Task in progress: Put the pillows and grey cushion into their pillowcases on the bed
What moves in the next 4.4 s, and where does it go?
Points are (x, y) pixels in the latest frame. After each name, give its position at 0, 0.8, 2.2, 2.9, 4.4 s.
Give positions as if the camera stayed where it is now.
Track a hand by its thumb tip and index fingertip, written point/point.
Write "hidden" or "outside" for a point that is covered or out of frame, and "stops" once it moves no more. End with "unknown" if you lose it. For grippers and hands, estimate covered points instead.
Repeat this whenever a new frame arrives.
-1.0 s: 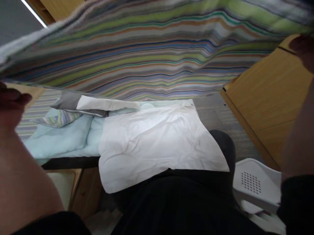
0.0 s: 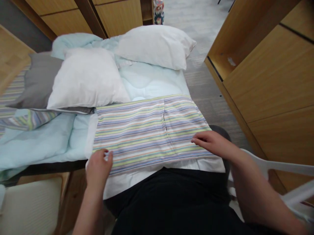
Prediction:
long white pillow: (155, 47) (155, 47) (155, 47) (155, 47) (143, 44)
left hand: (113, 153)/(110, 152) (111, 152)/(105, 145) (93, 161)/(91, 159) (113, 149)/(106, 142) (132, 123)/(130, 116)
right hand: (189, 143)/(189, 145) (169, 148)/(172, 148) (168, 154)/(163, 143) (195, 139)/(195, 130) (173, 60)/(173, 65)

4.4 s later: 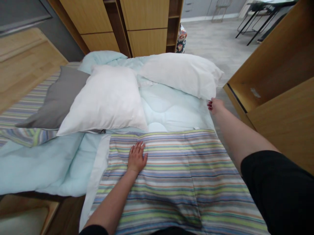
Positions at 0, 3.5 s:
left hand: (146, 153)/(145, 144) outside
right hand: (207, 90)/(204, 95) (217, 224)/(211, 203)

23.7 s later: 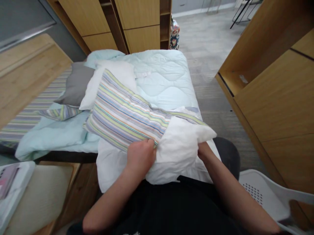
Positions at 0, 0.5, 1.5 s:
striped pillowcase: (135, 117) (137, 123) (131, 119)
long white pillow: (172, 140) (167, 139) (157, 118)
left hand: (151, 145)/(150, 148) (177, 187)/(173, 186) (148, 139)/(149, 134)
right hand: (188, 135)/(186, 134) (182, 164)/(182, 162) (160, 144)/(161, 143)

